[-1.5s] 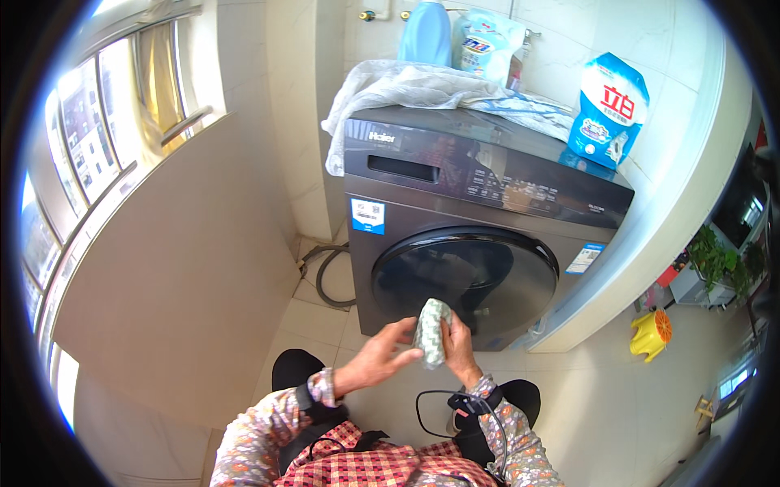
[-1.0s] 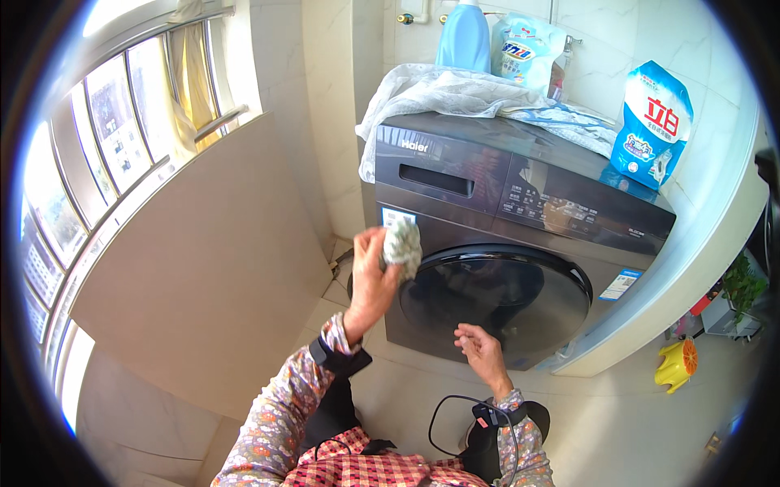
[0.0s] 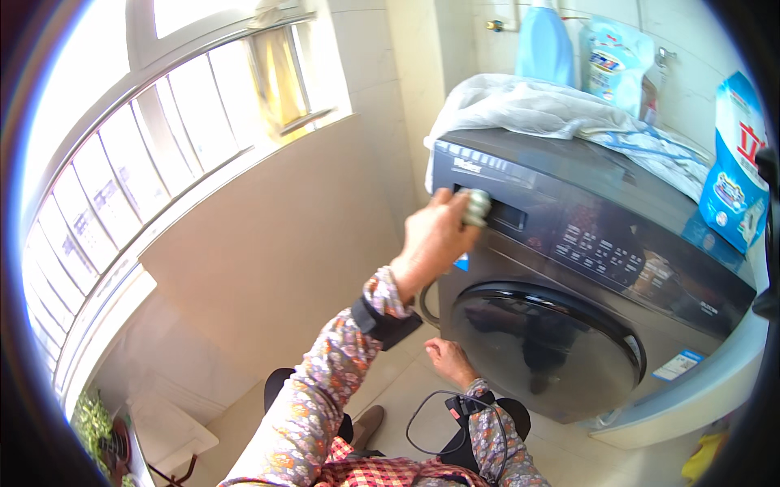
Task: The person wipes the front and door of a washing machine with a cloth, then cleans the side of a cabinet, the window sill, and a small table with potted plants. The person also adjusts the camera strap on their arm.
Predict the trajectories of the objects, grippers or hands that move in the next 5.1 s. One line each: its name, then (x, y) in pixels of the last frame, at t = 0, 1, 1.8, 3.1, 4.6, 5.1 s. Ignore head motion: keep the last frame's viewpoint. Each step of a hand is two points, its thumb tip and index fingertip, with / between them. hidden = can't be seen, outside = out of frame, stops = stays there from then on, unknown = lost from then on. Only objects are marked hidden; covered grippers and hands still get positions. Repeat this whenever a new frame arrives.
green and white zigzag cloth: (475, 208) (244, 426) (278, 396) (227, 425) (220, 239) (206, 243)
left hand: (475, 222)/(471, 197) (236, 418)/(239, 410) (273, 399)/(269, 382) (222, 421)/(222, 421) (238, 351)/(239, 347) (219, 358)/(217, 356)
right hand: (428, 349)/(428, 345) (322, 385)/(324, 382) (271, 368)/(275, 378) (238, 396)/(249, 400) (221, 251)/(216, 232) (205, 260)/(201, 240)

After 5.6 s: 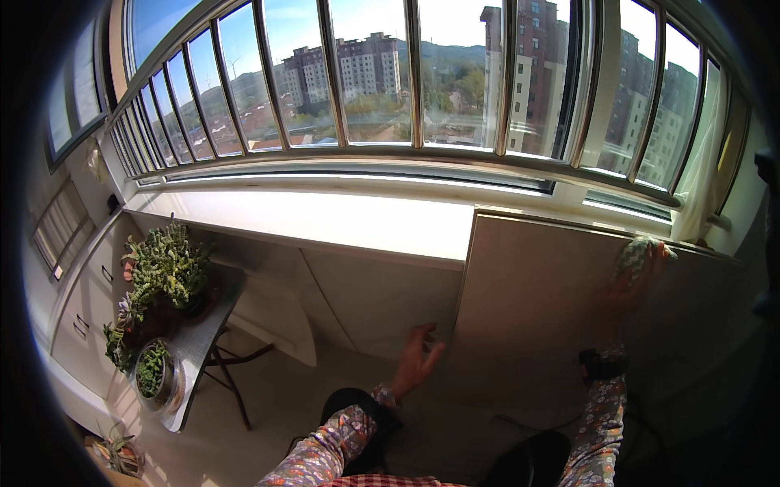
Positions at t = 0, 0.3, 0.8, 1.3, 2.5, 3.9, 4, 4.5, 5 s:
green and white zigzag cloth: (641, 257) (684, 273) (610, 258) (702, 283) hidden (613, 280) (620, 271) (674, 307) (613, 370)
left hand: (442, 345)/(433, 325) (452, 348)/(446, 328) (454, 343)/(451, 337) (452, 341)/(449, 339) (451, 343)/(448, 341) (440, 333)/(437, 339) (434, 332)/(430, 340) (422, 329)/(422, 334) (421, 326)/(420, 333)
right hand: (632, 265)/(649, 246) (675, 278)/(690, 269) (590, 274)/(600, 246) (694, 282)/(705, 272) (686, 294)/(703, 287) (591, 292)/(617, 269) (600, 282)/(623, 257) (675, 308)/(688, 306) (618, 367)/(620, 367)

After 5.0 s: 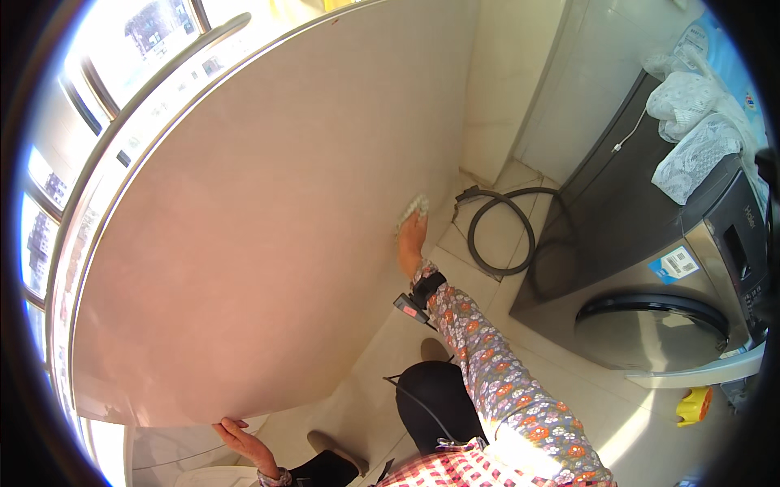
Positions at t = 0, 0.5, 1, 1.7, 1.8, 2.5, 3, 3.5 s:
green and white zigzag cloth: (413, 213) (442, 126) (396, 253) (415, 414) (421, 419) (444, 407) outside outside
left hand: (221, 418)/(231, 417) (220, 424)/(230, 424) (217, 415)/(229, 419) (218, 401)/(228, 409) (218, 394)/(224, 400) (269, 402)/(261, 386) (278, 410)/(274, 400) (269, 415)/(270, 413)
right hand: (414, 208)/(417, 201) (444, 124)/(451, 124) (395, 238)/(390, 247) (416, 414)/(423, 402) (422, 418)/(430, 406) (460, 407)/(443, 380) outside outside

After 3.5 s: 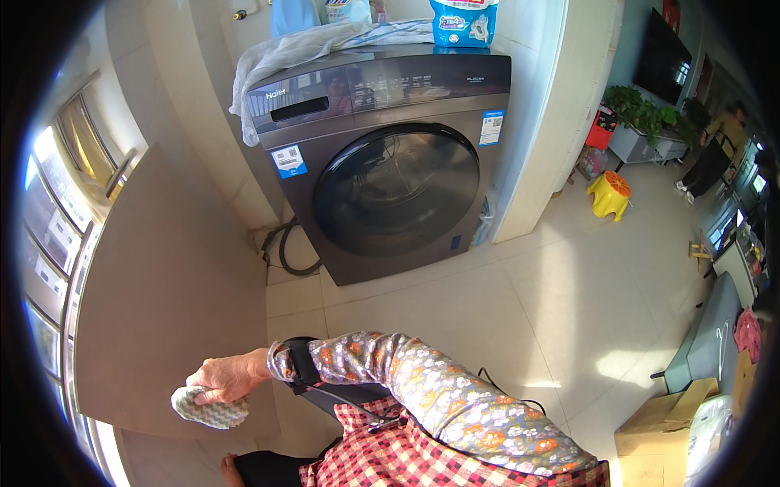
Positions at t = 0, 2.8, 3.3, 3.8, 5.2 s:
green and white zigzag cloth: (208, 408) hidden hidden hidden (175, 472)
left hand: (230, 452)/(234, 455) outside outside outside outside

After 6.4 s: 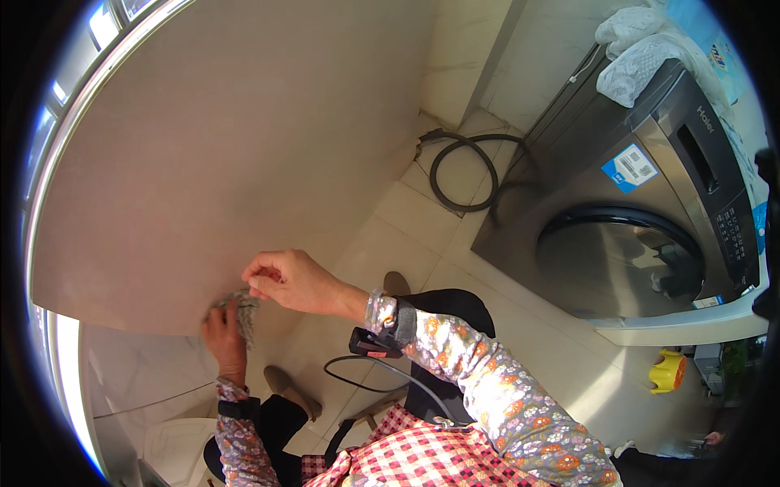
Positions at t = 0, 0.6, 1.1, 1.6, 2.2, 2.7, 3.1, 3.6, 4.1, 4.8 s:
green and white zigzag cloth: (239, 315) (239, 249) (260, 261) (260, 217) (265, 146) (298, 296) (268, 277) (254, 306) (182, 272) (216, 382)
left hand: (229, 319)/(230, 300) (224, 264)/(227, 234) (261, 265)/(262, 249) (294, 276)/(298, 266) (248, 160)/(260, 127) (305, 297)/(304, 292) (264, 279)/(268, 265) (252, 308)/(257, 290) (177, 276)/(161, 251) (203, 377)/(202, 363)
right hand: (254, 280)/(252, 282) (278, 266)/(272, 266) (283, 247)/(276, 251) (280, 242)/(274, 244) (323, 189)/(314, 189) (345, 177)/(335, 178) (330, 190)/(323, 190) (238, 217)/(234, 220) (261, 257)/(258, 257) (669, 289)/(666, 263)

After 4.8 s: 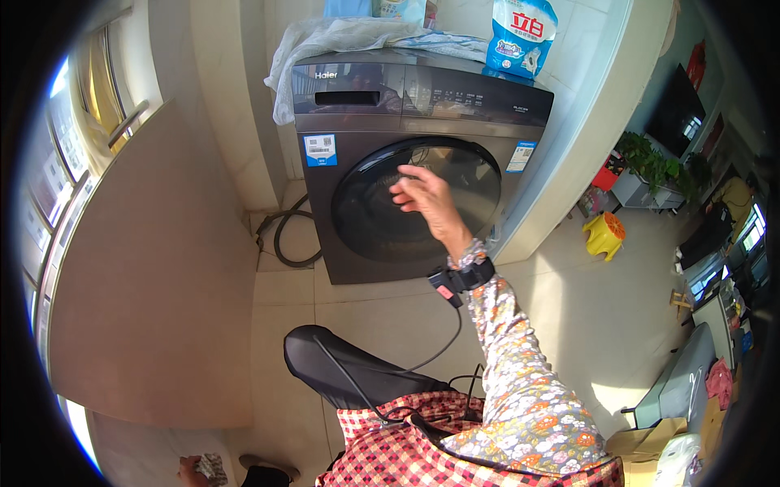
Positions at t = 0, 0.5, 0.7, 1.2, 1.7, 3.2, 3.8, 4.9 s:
green and white zigzag cloth: (211, 469) (232, 479) (233, 477) (233, 484) (239, 481) (159, 379) (172, 362) (138, 396)
left hand: (198, 467)/(193, 458) (241, 486)/(236, 477) (245, 486)/(241, 475) outside/(235, 479) outside/(232, 475) (150, 382)/(143, 362) (161, 358)/(157, 346) (138, 411)/(121, 386)
right hand: (404, 180)/(399, 170) (560, 214)/(581, 210) (563, 214)/(585, 211) (559, 217)/(577, 216) (577, 185)/(576, 186) unknown

